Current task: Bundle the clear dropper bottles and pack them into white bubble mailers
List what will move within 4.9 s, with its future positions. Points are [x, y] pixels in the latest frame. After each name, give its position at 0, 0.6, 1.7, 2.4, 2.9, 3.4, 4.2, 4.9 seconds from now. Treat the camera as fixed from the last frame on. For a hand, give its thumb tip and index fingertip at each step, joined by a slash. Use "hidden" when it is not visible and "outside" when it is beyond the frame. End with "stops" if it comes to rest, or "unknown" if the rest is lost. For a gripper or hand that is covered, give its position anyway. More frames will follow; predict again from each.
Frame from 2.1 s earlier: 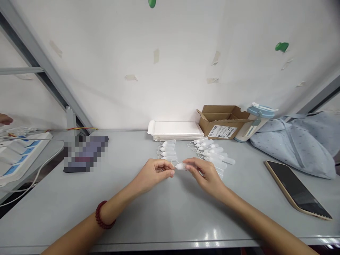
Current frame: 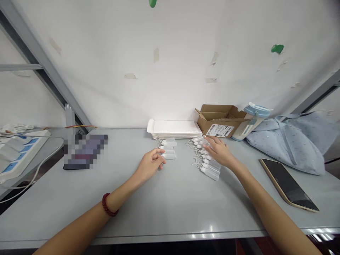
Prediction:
clear dropper bottle: hidden hidden [211, 149] [201, 152] [195, 178] [197, 188] [190, 170] [186, 173]
left hand: [165, 157]/[166, 153] [164, 157]/[166, 157] [162, 158]/[165, 157] [166, 159]/[168, 160] [177, 166]/[180, 165] [179, 172]/[181, 174] [176, 168]/[175, 169] [174, 170]/[174, 170]
right hand: [205, 144]/[203, 139] [205, 144]/[202, 141] [206, 147]/[205, 148] [208, 140]/[205, 145] [184, 164]/[184, 174] [180, 172]/[182, 184] [185, 162]/[186, 173] [180, 165]/[181, 175]

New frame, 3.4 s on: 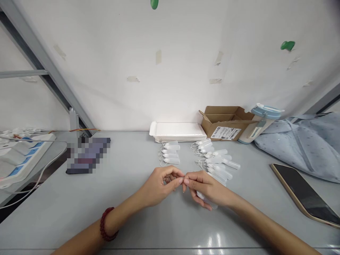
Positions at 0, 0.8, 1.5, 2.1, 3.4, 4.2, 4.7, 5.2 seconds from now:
clear dropper bottle: [203, 197] [195, 177] [191, 180] [192, 179] [192, 183] [194, 178] [194, 179] [194, 175]
left hand: [183, 179]/[186, 181] [181, 174]/[179, 175] [179, 177]/[178, 177] [180, 179]/[178, 179] [179, 182]/[178, 182] [181, 177]/[179, 183] [185, 178]/[182, 187] [182, 173]/[184, 182]
right hand: [185, 179]/[186, 191] [189, 168]/[191, 179] [185, 172]/[186, 181] [186, 172]/[186, 179] [184, 179]/[182, 173] [186, 177]/[183, 169] [188, 171]/[182, 167] [189, 167]/[184, 164]

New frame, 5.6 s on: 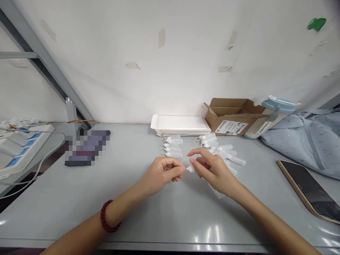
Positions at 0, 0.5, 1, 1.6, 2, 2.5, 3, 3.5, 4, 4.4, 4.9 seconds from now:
clear dropper bottle: [196, 170] [199, 169] [171, 145] [172, 146] [171, 145] [170, 138] [174, 137] stops
clear dropper bottle: hidden hidden hidden hidden hidden hidden hidden hidden [212, 142] [213, 138] [196, 152]
left hand: [185, 169]/[184, 176] [181, 162]/[181, 168] [164, 146]/[164, 152] [160, 148]/[161, 145] [164, 151]/[167, 145] [162, 142]/[165, 142] [159, 132]/[163, 127] [156, 142]/[159, 137] [160, 144]/[161, 139] [167, 149]/[169, 145] [181, 158]/[183, 162]
right hand: [192, 161]/[188, 159] [195, 161]/[192, 158] [206, 151]/[206, 147] [215, 147]/[214, 150] [214, 149]/[213, 151] [217, 146]/[216, 150] [221, 141]/[216, 140] [211, 143]/[207, 137] [215, 143]/[211, 141] [218, 141]/[216, 138] [206, 155]/[203, 150]

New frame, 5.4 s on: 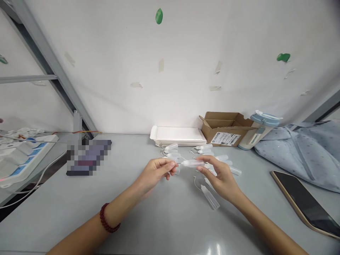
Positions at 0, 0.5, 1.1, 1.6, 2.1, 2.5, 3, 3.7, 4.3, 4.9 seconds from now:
clear dropper bottle: [192, 164] [191, 165] [188, 169] [188, 170] [191, 167] [187, 171] [175, 152] stops
clear dropper bottle: hidden hidden hidden hidden hidden hidden hidden [204, 147] [206, 148] [190, 162]
left hand: [176, 163]/[178, 171] [176, 163]/[177, 172] [178, 165]/[176, 174] [178, 168]/[177, 176] [178, 165]/[177, 173] [178, 170]/[175, 178] [164, 153]/[166, 152] [166, 158]/[168, 156] [168, 159]/[170, 157] [178, 168]/[177, 173]
right hand: [200, 166]/[197, 161] [199, 167]/[196, 163] [197, 173]/[194, 168] [196, 173]/[192, 169] [198, 169]/[195, 165] [194, 172]/[191, 168] [204, 154]/[202, 146] [211, 147]/[204, 145] [211, 149]/[205, 146] [196, 158]/[191, 159]

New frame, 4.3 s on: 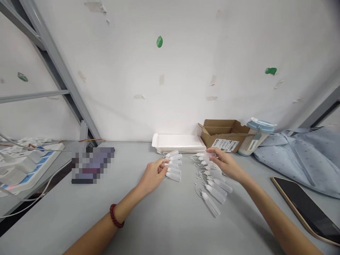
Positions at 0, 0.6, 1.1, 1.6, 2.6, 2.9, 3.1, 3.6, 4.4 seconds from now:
clear dropper bottle: [206, 154] [190, 168] [191, 168] [189, 169] [187, 175] [186, 175] [187, 172] [176, 162] [183, 165]
left hand: [169, 166]/[171, 164] [178, 174]/[178, 180] [179, 175]/[180, 180] [179, 172]/[176, 180] [178, 176]/[178, 186] [177, 174]/[176, 185] [177, 170]/[177, 182] [167, 164]/[168, 166] [173, 169]/[177, 162]
right hand: [210, 155]/[205, 152] [195, 164]/[191, 165] [196, 165]/[191, 166] [194, 166]/[190, 168] [191, 173]/[186, 173] [190, 173]/[185, 173] [191, 169]/[185, 170] [210, 153]/[208, 153] [204, 156]/[200, 153]

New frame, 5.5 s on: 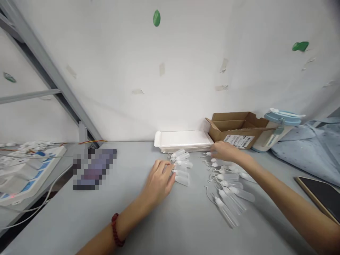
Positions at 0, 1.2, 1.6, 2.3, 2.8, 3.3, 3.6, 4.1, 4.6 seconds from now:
clear dropper bottle: [214, 154] [202, 176] [201, 182] [200, 186] [203, 200] [200, 206] [201, 196] [198, 197] [198, 189]
left hand: [173, 171]/[177, 166] [184, 183]/[185, 180] [182, 182]/[185, 192] [186, 185]/[188, 197] [189, 204]/[187, 219] [189, 209]/[185, 225] [182, 191]/[180, 203] [185, 197]/[181, 204] [186, 189]/[183, 195]
right hand: [212, 155]/[211, 155] [201, 174]/[198, 179] [198, 176]/[198, 186] [196, 178]/[201, 192] [195, 190]/[208, 203] [192, 193]/[206, 207] [196, 184]/[209, 199] [193, 187]/[206, 202] [198, 179]/[195, 184]

